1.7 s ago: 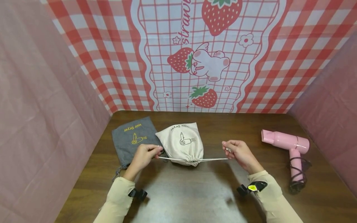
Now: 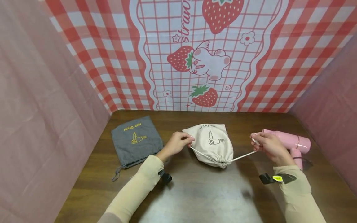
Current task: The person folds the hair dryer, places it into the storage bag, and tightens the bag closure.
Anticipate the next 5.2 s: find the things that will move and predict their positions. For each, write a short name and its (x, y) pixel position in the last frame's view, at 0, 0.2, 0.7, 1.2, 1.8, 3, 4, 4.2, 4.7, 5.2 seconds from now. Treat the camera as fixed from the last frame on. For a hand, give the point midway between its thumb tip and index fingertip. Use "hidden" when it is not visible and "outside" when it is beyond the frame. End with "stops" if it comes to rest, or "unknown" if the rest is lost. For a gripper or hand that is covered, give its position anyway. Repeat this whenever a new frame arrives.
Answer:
cream drawstring bag: (211, 144) (212, 141) (206, 133) stops
pink folding hair dryer: (295, 148) (295, 148) (295, 148) (295, 148) (295, 148) (295, 148) (288, 147) (282, 143) (266, 138) (254, 138)
left hand: (197, 140) (197, 136) (190, 131) (188, 137) (196, 130) (218, 135) (227, 139) (227, 138) (227, 131) (227, 126)
right hand: (253, 136) (252, 134) (243, 134) (244, 137) (261, 137) (303, 155) (292, 156) (285, 154) (269, 148) (259, 149)

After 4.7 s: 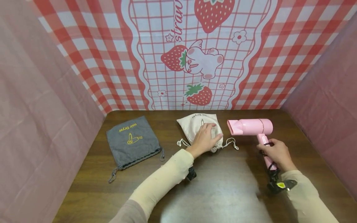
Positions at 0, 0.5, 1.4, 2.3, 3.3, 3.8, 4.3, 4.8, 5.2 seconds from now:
pink folding hair dryer: (259, 134) (247, 134) (230, 140) (222, 137) (200, 136) (191, 139) (188, 141) (186, 144) (182, 147)
left hand: (222, 129) (222, 124) (224, 132) (216, 131) (195, 130) (185, 133) (181, 137) stops
right hand: (263, 144) (253, 145) (242, 148) (239, 139) (220, 143) (211, 148) (207, 150) (206, 153) (204, 155)

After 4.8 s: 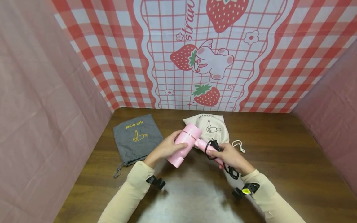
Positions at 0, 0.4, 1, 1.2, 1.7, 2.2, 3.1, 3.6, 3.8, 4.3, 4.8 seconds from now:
pink folding hair dryer: (192, 144) (188, 147) (188, 148) (188, 148) (187, 148) (186, 148) (190, 151) (189, 151) (188, 150) stops
right hand: (212, 154) (210, 157) (209, 156) (207, 155) (207, 154) (204, 152) (203, 149) (201, 149) stops

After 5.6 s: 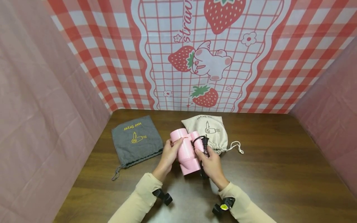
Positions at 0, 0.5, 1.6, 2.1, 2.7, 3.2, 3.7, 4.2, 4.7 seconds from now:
pink folding hair dryer: (187, 152) (188, 152) (190, 153) (191, 155) (191, 155) (191, 157) (189, 158) (186, 161) (182, 164)
gray drawstring bag: (137, 140) (137, 140) (137, 140) (137, 140) (137, 140) (137, 139) (140, 140) (145, 143) (150, 143)
left hand: (183, 138) (175, 137) (157, 143) (152, 149) (150, 155) (150, 152) (155, 145) (163, 141) (169, 140)
right hand: (201, 150) (202, 150) (203, 151) (203, 152) (203, 152) (204, 153) (202, 155) (198, 157) (195, 159)

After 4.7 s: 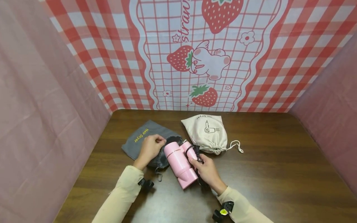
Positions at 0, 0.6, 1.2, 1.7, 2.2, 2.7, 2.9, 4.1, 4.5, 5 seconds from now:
pink folding hair dryer: (182, 164) (180, 166) (179, 165) (178, 164) (177, 163) (177, 164) (177, 164) (176, 159) (170, 158) hidden
gray drawstring bag: (150, 143) (152, 144) (156, 143) (155, 143) (164, 139) (166, 139) (166, 139) (161, 141) stops
left hand: (169, 140) (173, 140) (176, 147) (179, 141) (185, 139) (180, 147) (175, 150) stops
right hand: (194, 159) (190, 160) (188, 159) (186, 157) (183, 156) (185, 156) (187, 158) (188, 155) (181, 152) (173, 149)

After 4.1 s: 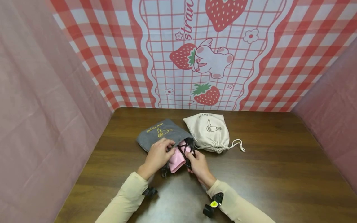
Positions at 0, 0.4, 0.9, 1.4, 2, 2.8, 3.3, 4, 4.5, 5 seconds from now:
left hand: (178, 147) (178, 146) (176, 148) (175, 145) (173, 151) (172, 156) (166, 158) (153, 164) stops
right hand: (190, 154) (183, 151) (175, 148) (171, 147) (180, 158) (178, 152) (181, 150) (191, 148) (188, 148) (188, 150)

